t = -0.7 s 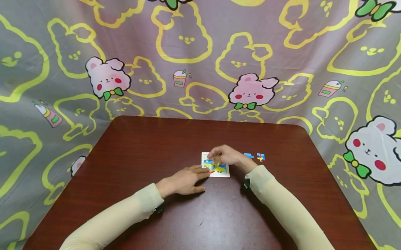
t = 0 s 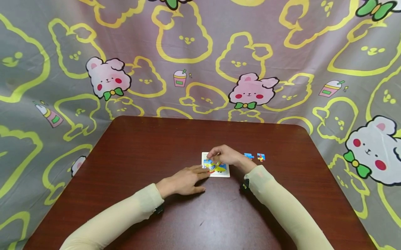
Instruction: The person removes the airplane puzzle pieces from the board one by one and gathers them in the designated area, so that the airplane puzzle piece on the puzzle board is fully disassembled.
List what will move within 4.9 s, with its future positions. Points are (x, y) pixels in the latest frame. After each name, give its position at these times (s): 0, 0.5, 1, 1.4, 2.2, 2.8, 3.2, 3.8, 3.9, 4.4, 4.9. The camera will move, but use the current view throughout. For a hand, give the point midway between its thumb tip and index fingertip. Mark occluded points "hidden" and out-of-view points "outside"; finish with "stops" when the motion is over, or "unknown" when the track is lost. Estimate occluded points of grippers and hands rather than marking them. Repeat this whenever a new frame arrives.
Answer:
blue and yellow puzzle piece: (207, 164) (208, 163) (208, 163) (208, 163) (209, 162) (218, 160) (226, 161) (236, 165) stops
right hand: (210, 160) (210, 161) (209, 160) (209, 161) (209, 159) (218, 158) (226, 159) (235, 163) stops

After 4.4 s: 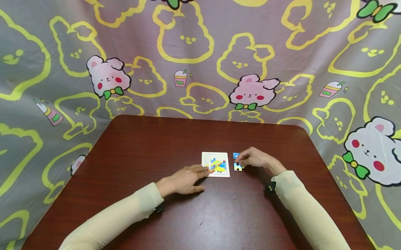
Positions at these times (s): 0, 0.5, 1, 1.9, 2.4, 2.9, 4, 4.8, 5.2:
yellow and blue puzzle piece with tabs: (216, 164) (216, 164) (216, 164) (216, 164) (215, 164) (215, 163) (217, 161) (227, 161) (236, 161)
right hand: (238, 165) (236, 162) (229, 159) (216, 159) (216, 160) (214, 159) (216, 158) (229, 157) (237, 157)

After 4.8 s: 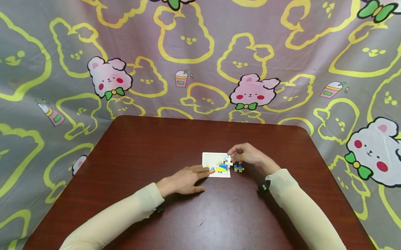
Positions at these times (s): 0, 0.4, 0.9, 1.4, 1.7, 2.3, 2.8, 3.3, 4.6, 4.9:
yellow and blue puzzle piece with tabs: (228, 161) (236, 162) (244, 163) (251, 166) stops
right hand: (230, 157) (237, 158) (246, 158) (252, 161) (252, 163) (253, 163) (248, 160) (237, 159) (224, 161) (223, 160)

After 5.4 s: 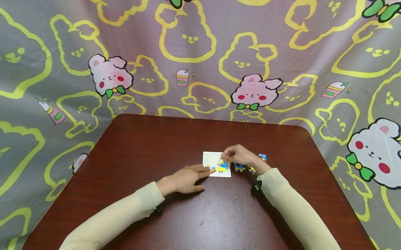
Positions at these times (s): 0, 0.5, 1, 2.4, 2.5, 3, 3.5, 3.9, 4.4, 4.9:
blue puzzle piece with yellow tab and red spot: (223, 164) (223, 164) (223, 164) (237, 163) (239, 164) (249, 163) (259, 166) (263, 167) stops
left hand: (208, 181) (208, 181) (206, 179) (204, 166) stops
right hand: (223, 160) (223, 162) (223, 161) (237, 160) (239, 160) (249, 160) (260, 163) (264, 165) stops

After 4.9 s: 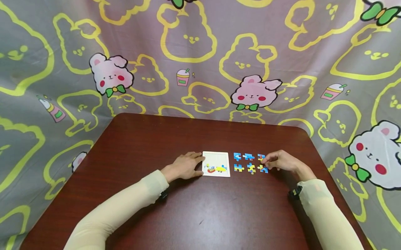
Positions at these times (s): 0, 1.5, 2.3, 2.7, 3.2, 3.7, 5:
right hand: (264, 165) (230, 160) (214, 164) (211, 167) stops

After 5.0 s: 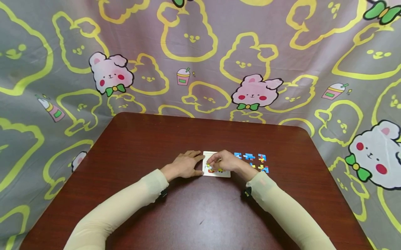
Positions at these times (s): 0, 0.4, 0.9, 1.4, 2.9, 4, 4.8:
white corner puzzle piece with red and yellow print: (209, 169) (209, 168) (209, 168) (209, 168) (234, 174) (239, 178) (239, 179)
right hand: (210, 166) (210, 166) (209, 166) (210, 166) (235, 172) (240, 176) (230, 168)

